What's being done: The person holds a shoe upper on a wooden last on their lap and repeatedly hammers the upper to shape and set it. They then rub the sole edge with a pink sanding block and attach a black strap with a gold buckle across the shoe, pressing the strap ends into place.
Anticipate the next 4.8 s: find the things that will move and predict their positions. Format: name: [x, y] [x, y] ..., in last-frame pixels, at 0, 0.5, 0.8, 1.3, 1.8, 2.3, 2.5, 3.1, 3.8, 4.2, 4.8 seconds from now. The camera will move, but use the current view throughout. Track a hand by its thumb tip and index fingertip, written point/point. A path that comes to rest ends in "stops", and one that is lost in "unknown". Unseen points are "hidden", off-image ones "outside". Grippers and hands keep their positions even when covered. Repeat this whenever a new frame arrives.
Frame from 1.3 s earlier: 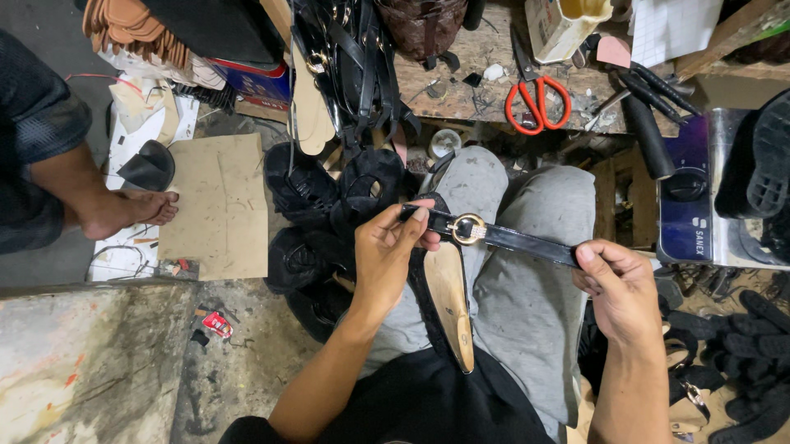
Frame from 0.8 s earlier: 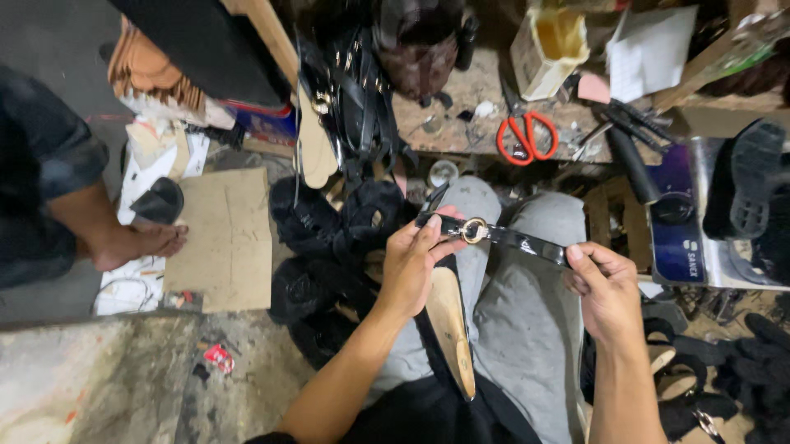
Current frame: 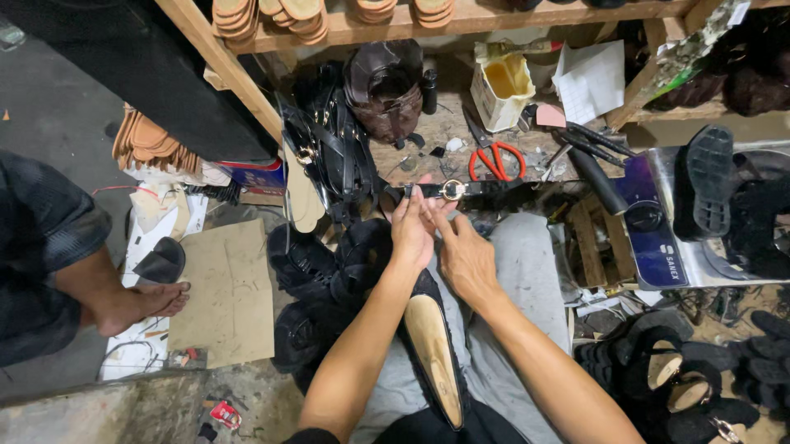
black strap with gold buckle: [467, 190] [470, 191] [470, 194] [457, 199] [467, 203] [463, 198] [463, 199] [463, 203] [474, 215] [488, 207] [621, 238]
black shoe upper on wooden last: [431, 345] [431, 345] [431, 345] [431, 345] [431, 345] [431, 345] [431, 345] [431, 345] [431, 345] [423, 321] [483, 383]
left hand: [415, 187]/[429, 174] [416, 192]/[429, 179] [417, 193]/[431, 179] [402, 194]/[414, 182] [402, 193]/[415, 182] [409, 195]/[420, 182] [409, 195]/[421, 182] [406, 193]/[422, 184] [406, 205]/[403, 181] [472, 367]/[419, 302] [444, 424]/[486, 379]
right hand: [447, 241]/[435, 204] [450, 234]/[455, 193] [452, 231]/[455, 198] [455, 231]/[457, 221] [521, 207]/[507, 193] [489, 220]/[476, 235] [489, 218]/[477, 233] [488, 217]/[476, 230] [485, 225]/[482, 216] [499, 217]/[498, 208] [642, 256]/[642, 247]

